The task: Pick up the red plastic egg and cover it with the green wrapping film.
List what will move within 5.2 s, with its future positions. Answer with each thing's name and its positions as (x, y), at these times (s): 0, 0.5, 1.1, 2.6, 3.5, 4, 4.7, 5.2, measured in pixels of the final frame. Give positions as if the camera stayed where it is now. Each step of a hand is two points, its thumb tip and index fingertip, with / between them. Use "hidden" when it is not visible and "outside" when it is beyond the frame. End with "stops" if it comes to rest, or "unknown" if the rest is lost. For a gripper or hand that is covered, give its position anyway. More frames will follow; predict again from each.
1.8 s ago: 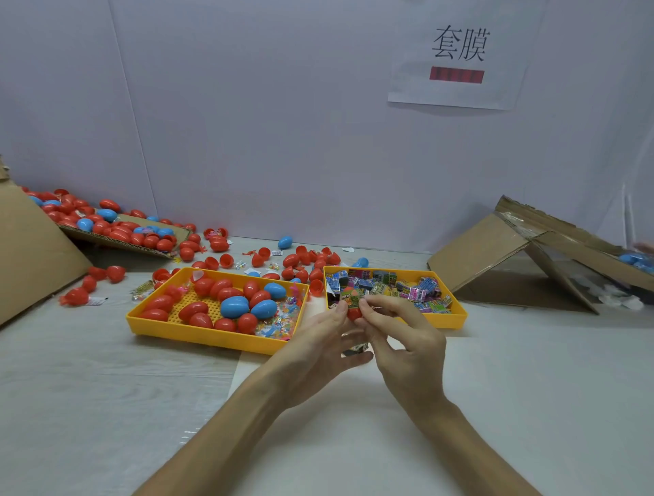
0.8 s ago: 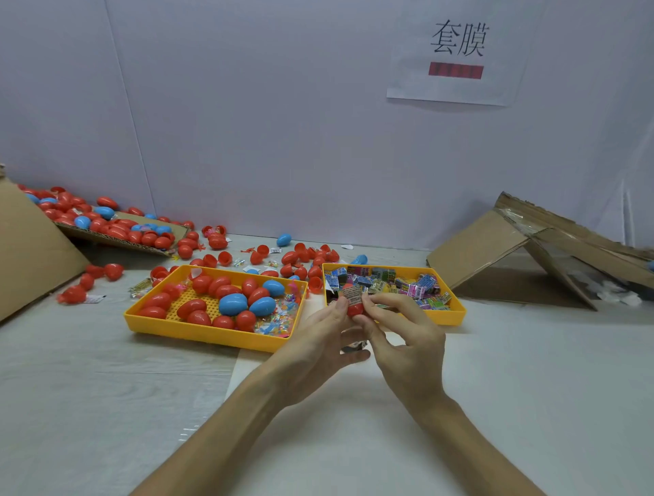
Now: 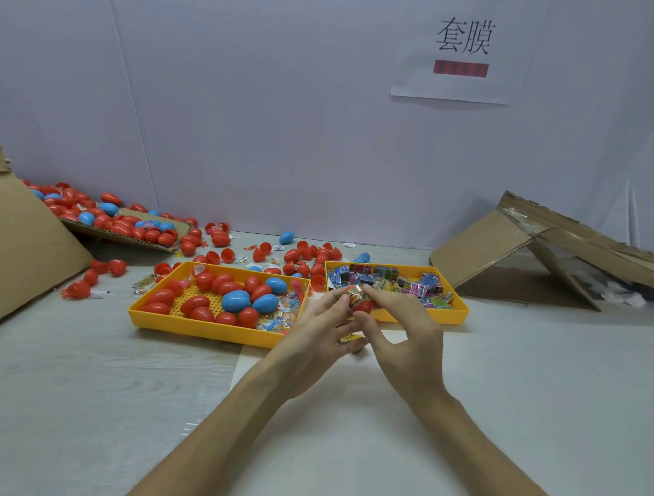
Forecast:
red plastic egg: (362, 304) (356, 307) (353, 306) (399, 282) hidden hidden hidden hidden
green wrapping film: (356, 297) (351, 303) (346, 303) (403, 286) hidden hidden hidden hidden
yellow wrapping film: hidden hidden hidden hidden (361, 343) (361, 344) (385, 330) (406, 305)
left hand: (354, 294)/(370, 289) (351, 295)/(360, 284) (343, 291)/(354, 289) (358, 321)/(359, 317) (354, 349)/(360, 309) (355, 351)/(363, 322) (354, 351)/(356, 323) (353, 329)/(357, 318)
right hand: (360, 312)/(365, 286) (361, 317)/(362, 294) (356, 316)/(358, 289) (408, 284)/(408, 284) (375, 311)/(379, 323) (363, 330)/(372, 342) (388, 319)/(390, 333) (400, 300)/(404, 305)

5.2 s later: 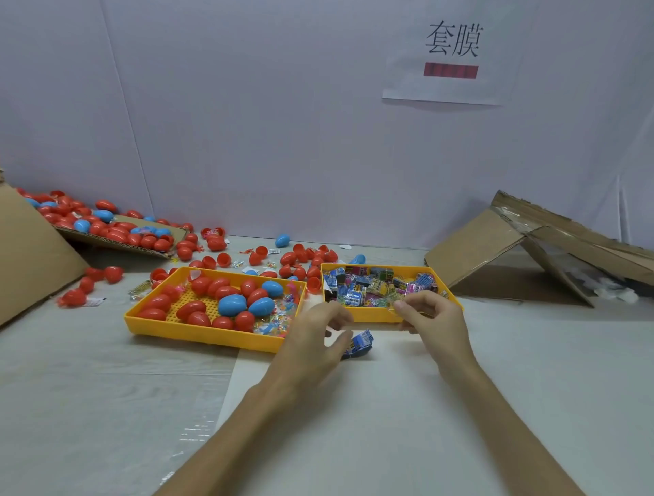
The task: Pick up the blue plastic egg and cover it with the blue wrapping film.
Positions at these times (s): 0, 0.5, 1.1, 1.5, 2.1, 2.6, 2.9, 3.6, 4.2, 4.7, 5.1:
blue plastic egg: (262, 308) (265, 307) (324, 299) (343, 313) (356, 320) (358, 323) (355, 322) (358, 326) (350, 319) stops
yellow wrapping film: (401, 306) (393, 305) (398, 325) (376, 329) (384, 320) (374, 315) (371, 316) (372, 316) (371, 318) (367, 316) (364, 319)
left hand: (349, 331)/(353, 319) (271, 306)/(273, 285) (336, 301)/(335, 279) (355, 308)/(358, 296) (358, 326)/(357, 307) (366, 325)/(356, 317) (363, 325)/(353, 317) (365, 331)/(353, 319) (354, 313)/(350, 311) (350, 310)/(349, 307) (356, 321)/(348, 309)
right hand: (395, 301)/(398, 306) (396, 299)/(390, 290) (389, 309)/(387, 295) (374, 326)/(374, 302) (382, 316)/(388, 298) (374, 314)/(378, 304) (373, 311)/(377, 305) (368, 314)/(373, 301) (372, 311)/(373, 295) (373, 313)/(372, 294) (370, 316)/(371, 306)

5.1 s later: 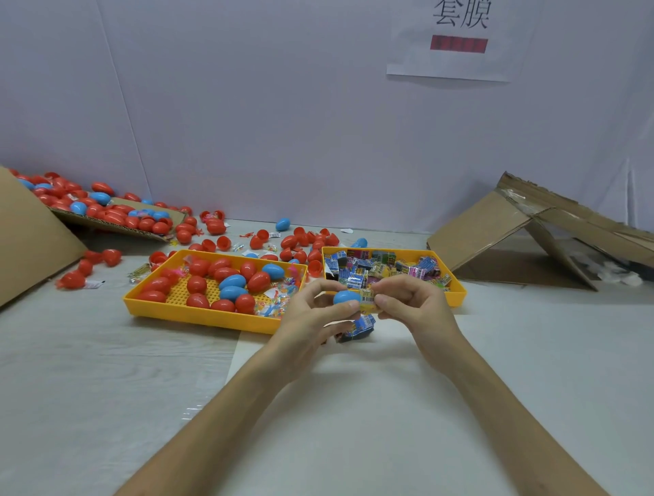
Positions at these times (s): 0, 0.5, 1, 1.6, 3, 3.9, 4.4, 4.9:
yellow wrapping film: (367, 301) (369, 312) (368, 317) (364, 307) (356, 294) (356, 277) stops
left hand: (359, 302)/(350, 291) (363, 312)/(353, 300) (365, 314)/(354, 308) (354, 298)/(359, 290) (358, 306)/(351, 291) (355, 295)/(348, 280) (354, 292)/(349, 281) (354, 290)/(353, 282)
right hand: (373, 298)/(373, 287) (365, 303)/(366, 296) (365, 300)/(364, 299) (364, 307)/(362, 298) (360, 302)/(365, 302) (361, 304)/(364, 283) (365, 299)/(367, 287) (362, 300)/(369, 278)

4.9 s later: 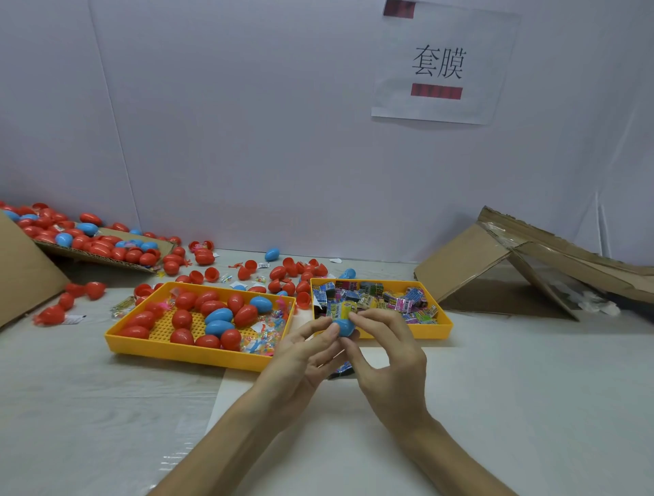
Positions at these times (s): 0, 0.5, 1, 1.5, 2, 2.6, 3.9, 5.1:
left hand: (340, 327)/(340, 316) (343, 322)/(353, 318) (339, 315)/(359, 314) (336, 316)/(360, 318) (332, 307)/(362, 312) (334, 311)/(362, 318) (343, 317)/(355, 315) (340, 323)/(344, 311)

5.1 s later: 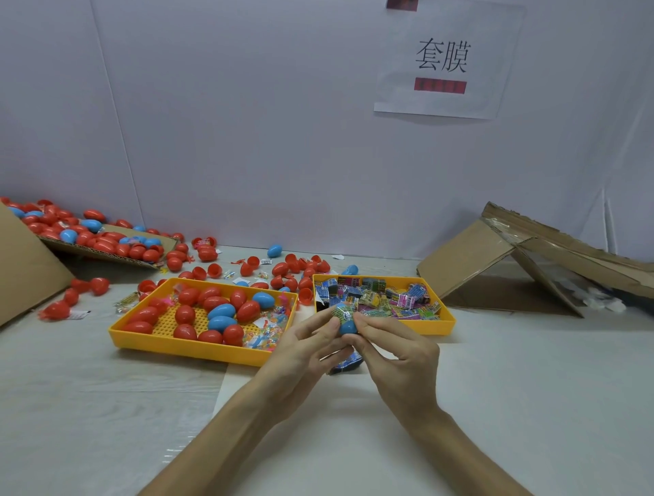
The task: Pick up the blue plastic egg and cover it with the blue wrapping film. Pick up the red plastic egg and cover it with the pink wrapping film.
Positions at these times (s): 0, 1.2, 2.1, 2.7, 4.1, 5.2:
blue plastic egg: (347, 325) (346, 327) (353, 332) (343, 331) (379, 297) hidden
yellow wrapping film: (343, 315) (346, 318) (353, 324) (341, 323) (383, 303) hidden
left hand: (342, 318)/(346, 307) (364, 332)/(350, 299) (361, 337)/(364, 308) (350, 340)/(350, 303) (324, 320)/(331, 291) (254, 307)/(260, 289)
right hand: (354, 336)/(358, 314) (359, 331)/(364, 331) (363, 334)/(368, 337) (345, 339)/(344, 317) (389, 306)/(383, 294) (361, 370)/(336, 361)

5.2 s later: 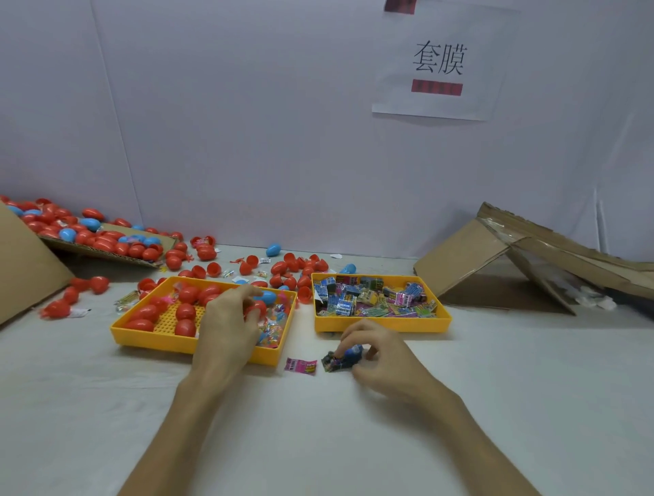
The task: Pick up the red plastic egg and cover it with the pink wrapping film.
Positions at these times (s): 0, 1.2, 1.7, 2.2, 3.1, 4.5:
pink wrapping film: (300, 366) (328, 335) (339, 316) (344, 335) (344, 326) (346, 318)
red plastic egg: hidden (297, 328) (302, 343) (312, 343) (302, 335) (305, 337)
left hand: (254, 305)/(260, 288) (319, 316)/(318, 333) (327, 302)/(337, 315) (346, 334)/(346, 344) (336, 318)/(341, 323) (341, 327)/(337, 333)
right hand: (359, 366)/(334, 357) (340, 328)/(330, 333) (351, 318)/(342, 315) (350, 321)/(345, 305) (343, 327)/(347, 324) (342, 322)/(344, 324)

